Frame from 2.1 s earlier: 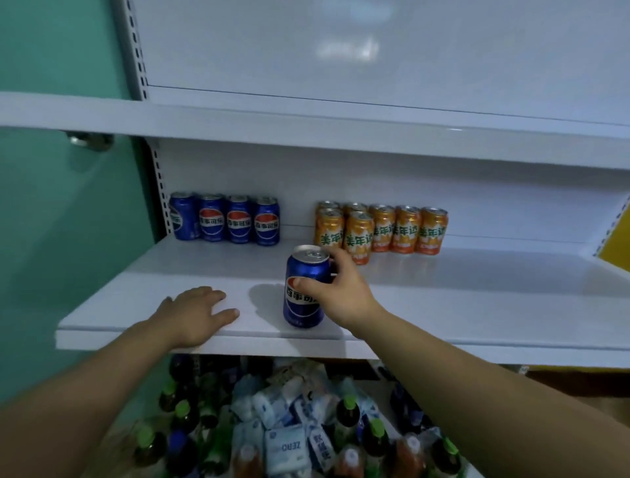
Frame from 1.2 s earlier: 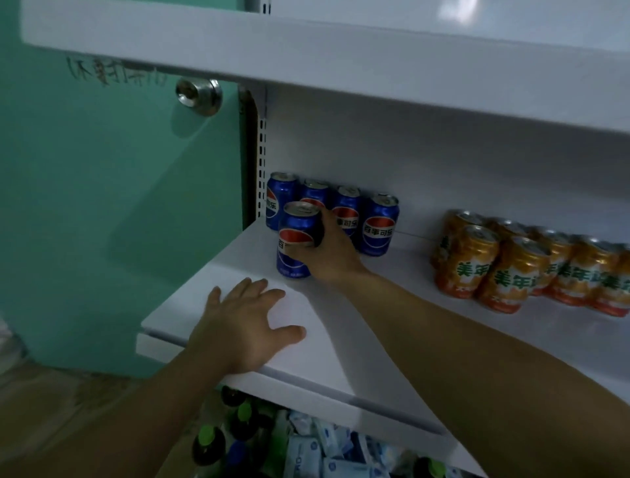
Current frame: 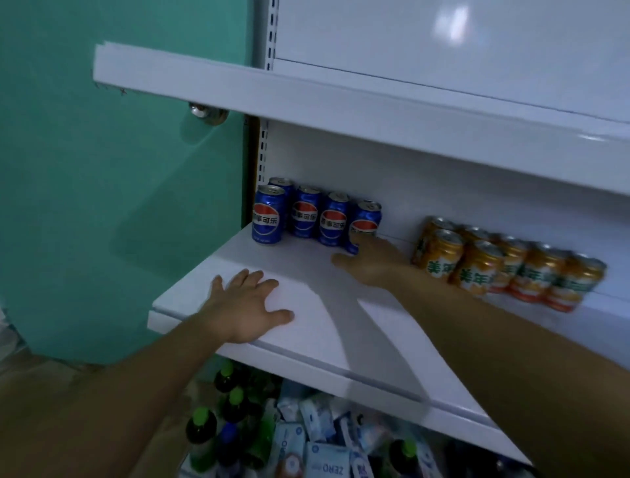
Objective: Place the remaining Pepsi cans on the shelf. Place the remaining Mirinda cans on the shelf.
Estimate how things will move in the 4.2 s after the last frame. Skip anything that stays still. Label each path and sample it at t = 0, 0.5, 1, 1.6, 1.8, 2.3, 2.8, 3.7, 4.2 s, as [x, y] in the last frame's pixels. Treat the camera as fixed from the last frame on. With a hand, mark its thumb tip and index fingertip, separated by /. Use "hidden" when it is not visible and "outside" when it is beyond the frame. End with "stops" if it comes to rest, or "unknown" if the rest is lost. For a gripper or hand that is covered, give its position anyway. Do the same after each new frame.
orange Mirinda can: hidden hidden outside outside outside outside hidden outside [587, 385]
left hand: [293, 310]/[277, 276] outside unknown
right hand: [330, 252]/[350, 231] outside unknown

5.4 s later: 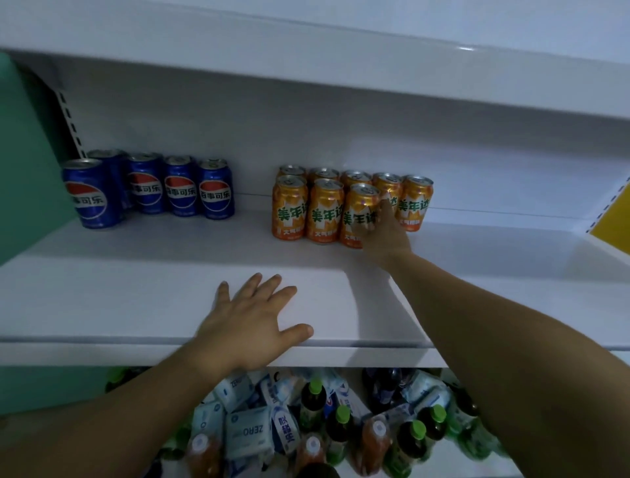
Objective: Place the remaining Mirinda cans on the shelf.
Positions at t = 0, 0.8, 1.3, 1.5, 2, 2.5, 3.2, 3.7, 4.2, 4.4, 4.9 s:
blue Pepsi can: outside outside outside outside outside outside outside [569, 308] [359, 279] [300, 264] [188, 230]
left hand: [311, 324]/[295, 281] outside outside outside outside outside outside [476, 345]/[460, 295] [227, 309]/[217, 274] [171, 301]/[158, 271] [169, 299]/[156, 265]
right hand: [354, 221]/[377, 198] outside outside outside outside outside outside [567, 329]/[609, 288] [343, 300]/[371, 247] [284, 285]/[310, 235] [168, 246]/[191, 194]

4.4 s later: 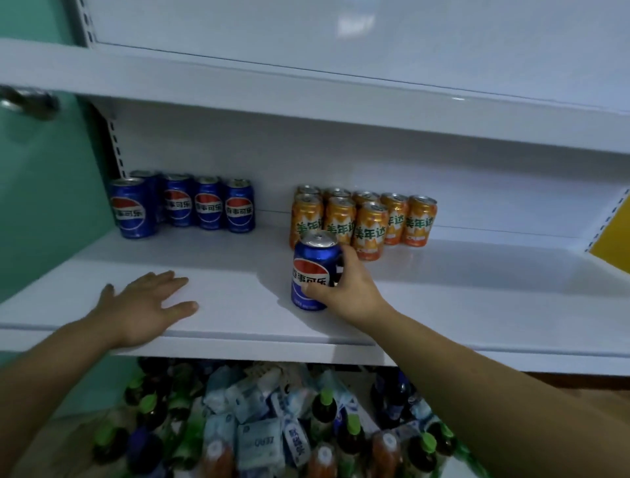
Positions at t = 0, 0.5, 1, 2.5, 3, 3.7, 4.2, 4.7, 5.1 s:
blue Pepsi can: [315, 270] [212, 238] [164, 215] hidden hidden hidden hidden hidden hidden
orange Mirinda can: outside outside outside outside outside outside outside outside [535, 330]
left hand: [203, 300]/[187, 276] [200, 298]/[186, 271] [193, 297]/[184, 268] outside outside outside outside outside [487, 365]/[466, 304]
right hand: [302, 286]/[324, 244] [200, 253]/[220, 208] [152, 227]/[178, 189] outside outside outside outside outside [534, 285]/[544, 274]

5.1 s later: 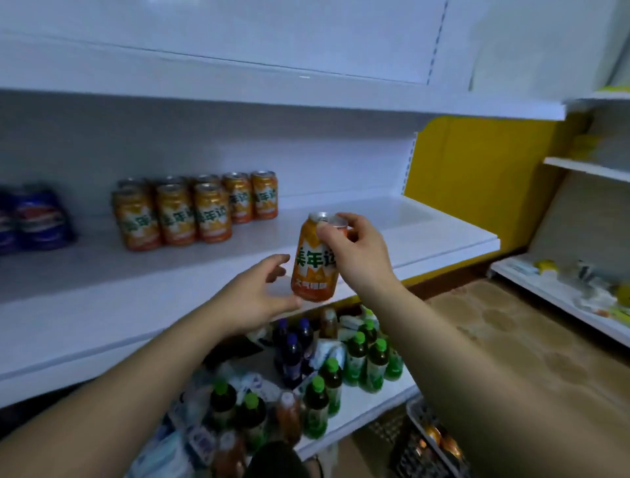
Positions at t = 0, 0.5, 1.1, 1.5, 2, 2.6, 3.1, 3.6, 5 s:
orange Mirinda can: [319, 257] [247, 245] [242, 215] [243, 209] stops
orange Mirinda can: [449, 432] [449, 432] [449, 432] [449, 432] [449, 432] [449, 432] [449, 432] [451, 431] [432, 268]
left hand: [306, 298]/[290, 254] [193, 299]/[173, 275] [194, 301]/[174, 273] [194, 302]/[173, 274] [230, 289]/[211, 266] [505, 407]/[487, 370] [492, 438]/[482, 423] [448, 438]/[438, 416] [435, 300]/[425, 269]
right hand: [320, 223]/[333, 213] [230, 223]/[255, 199] [229, 221]/[247, 191] [231, 215]/[250, 198] [281, 235]/[301, 215] [536, 361]/[558, 341] [532, 415]/[546, 416] [457, 427]/[464, 434] [426, 244]/[433, 232]

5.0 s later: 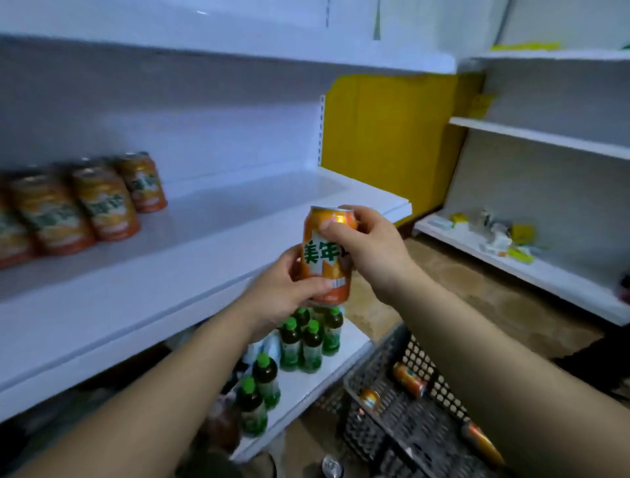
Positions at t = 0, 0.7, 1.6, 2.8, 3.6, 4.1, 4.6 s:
orange Mirinda can: [328, 255] [81, 265] [140, 198] [133, 194] stops
orange Mirinda can: [482, 443] [482, 443] [482, 443] [482, 443] [482, 443] [471, 433] [465, 407]
left hand: [336, 291]/[325, 255] [45, 346]/[27, 313] [21, 354]/[25, 307] [411, 359]/[394, 317] [452, 414]/[438, 390] [456, 428]/[449, 406] [458, 416]/[448, 386]
right hand: [318, 227]/[330, 211] [55, 252]/[88, 209] [136, 191]/[153, 168] [418, 303]/[433, 273] [492, 428]/[502, 426] [482, 425]/[491, 444] [464, 400]/[477, 388]

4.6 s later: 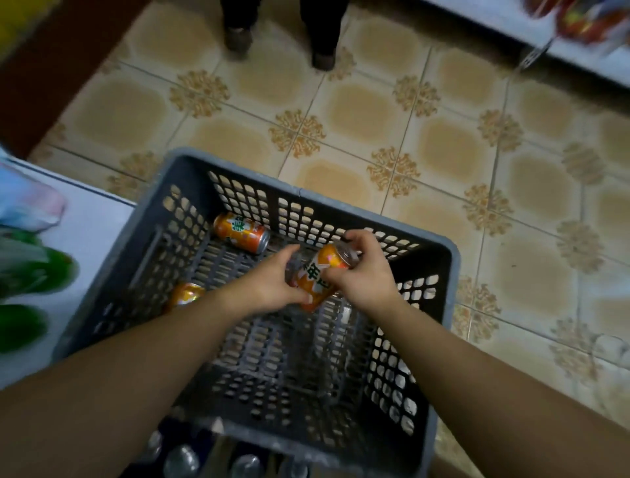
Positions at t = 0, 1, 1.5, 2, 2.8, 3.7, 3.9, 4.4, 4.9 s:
orange Mirinda can: [184, 298] [184, 298] [184, 298] [184, 298] [184, 298] [184, 298] [184, 298] [184, 298] [175, 309]

